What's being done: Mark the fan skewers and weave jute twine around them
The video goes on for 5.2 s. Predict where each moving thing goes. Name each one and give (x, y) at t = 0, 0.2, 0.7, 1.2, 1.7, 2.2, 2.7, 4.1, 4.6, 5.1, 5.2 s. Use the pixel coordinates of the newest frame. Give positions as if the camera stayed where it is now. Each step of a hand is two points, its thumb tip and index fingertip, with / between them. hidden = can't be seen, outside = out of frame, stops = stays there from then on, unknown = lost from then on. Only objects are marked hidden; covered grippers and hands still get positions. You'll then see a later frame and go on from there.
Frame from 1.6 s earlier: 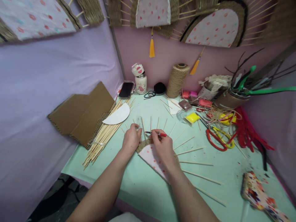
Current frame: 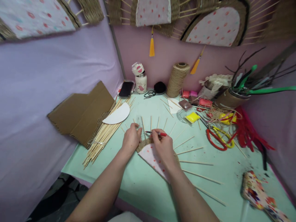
red pen: (156, 133) (156, 133) (156, 133) (156, 133) (156, 134) (156, 136) (157, 140) (158, 127) stops
clear plastic ruler: (141, 128) (141, 128) (141, 128) (141, 128) (141, 128) (139, 126) (135, 126) (140, 124) stops
left hand: (141, 128)/(139, 126) (141, 128)/(139, 126) (141, 128)/(139, 126) (141, 128)/(139, 126) (141, 128)/(139, 126) (139, 126)/(137, 125) (135, 125)/(134, 124) (141, 123)/(140, 122) stops
right hand: (154, 131)/(151, 133) (154, 131)/(151, 133) (154, 131)/(151, 133) (154, 131)/(151, 133) (154, 131)/(151, 133) (148, 145)/(146, 136) (146, 154)/(149, 139) (154, 125)/(153, 128) stops

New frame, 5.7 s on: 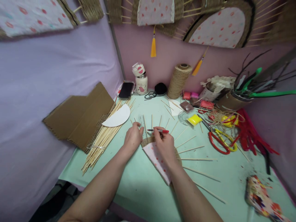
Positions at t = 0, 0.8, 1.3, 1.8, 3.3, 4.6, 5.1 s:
clear plastic ruler: (142, 127) (143, 127) (142, 127) (142, 127) (142, 127) (133, 128) (136, 131)
left hand: (143, 127)/(140, 125) (143, 128)/(140, 125) (143, 127)/(140, 125) (143, 127)/(141, 125) (143, 127)/(141, 125) (134, 125)/(132, 124) (137, 130)/(134, 128)

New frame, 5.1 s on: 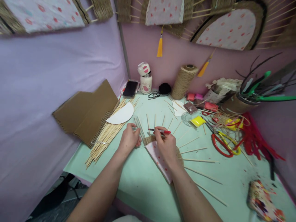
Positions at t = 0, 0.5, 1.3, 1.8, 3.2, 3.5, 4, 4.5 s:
red pen: (160, 131) (158, 132) (155, 133) stops

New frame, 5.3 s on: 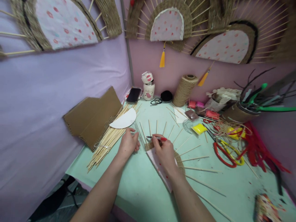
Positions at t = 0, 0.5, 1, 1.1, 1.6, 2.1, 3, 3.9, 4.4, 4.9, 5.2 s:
red pen: (157, 138) (155, 139) (154, 140) (154, 140) (153, 140) (152, 140) (152, 140) (158, 137) (176, 169) (177, 172) (178, 174)
clear plastic ruler: (138, 134) (137, 135) (138, 136) (138, 135) (139, 136) (139, 136) (139, 136) (137, 135) (123, 124) (159, 139) (171, 139)
left hand: (139, 133)/(137, 131) (139, 135)/(136, 133) (140, 136)/(137, 133) (140, 135)/(137, 133) (140, 135)/(137, 134) (140, 136)/(137, 134) (140, 136)/(137, 134) (135, 129)/(131, 128) (128, 126)/(124, 126) (160, 132)/(156, 129) (174, 138)/(173, 135)
right hand: (155, 137)/(151, 137) (153, 139)/(150, 137) (151, 139)/(148, 137) (151, 139)/(149, 138) (150, 139)/(148, 137) (150, 139)/(147, 138) (150, 139)/(147, 139) (156, 138)/(152, 133) (159, 179)/(167, 164) (176, 188)/(167, 170) (183, 192)/(168, 173)

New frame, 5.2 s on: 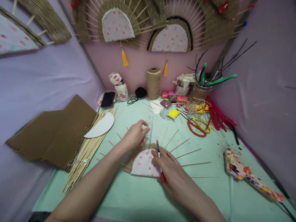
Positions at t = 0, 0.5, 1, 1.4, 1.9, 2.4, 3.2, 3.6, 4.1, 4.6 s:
red pen: (160, 161) (185, 144) (173, 137) (174, 134) (170, 138) stops
clear plastic ruler: (148, 131) (152, 131) (153, 132) stops
right hand: (167, 175)/(151, 163) (176, 140)/(170, 136) (169, 133)/(164, 130) (170, 129)/(165, 129) (168, 134)/(167, 138) stops

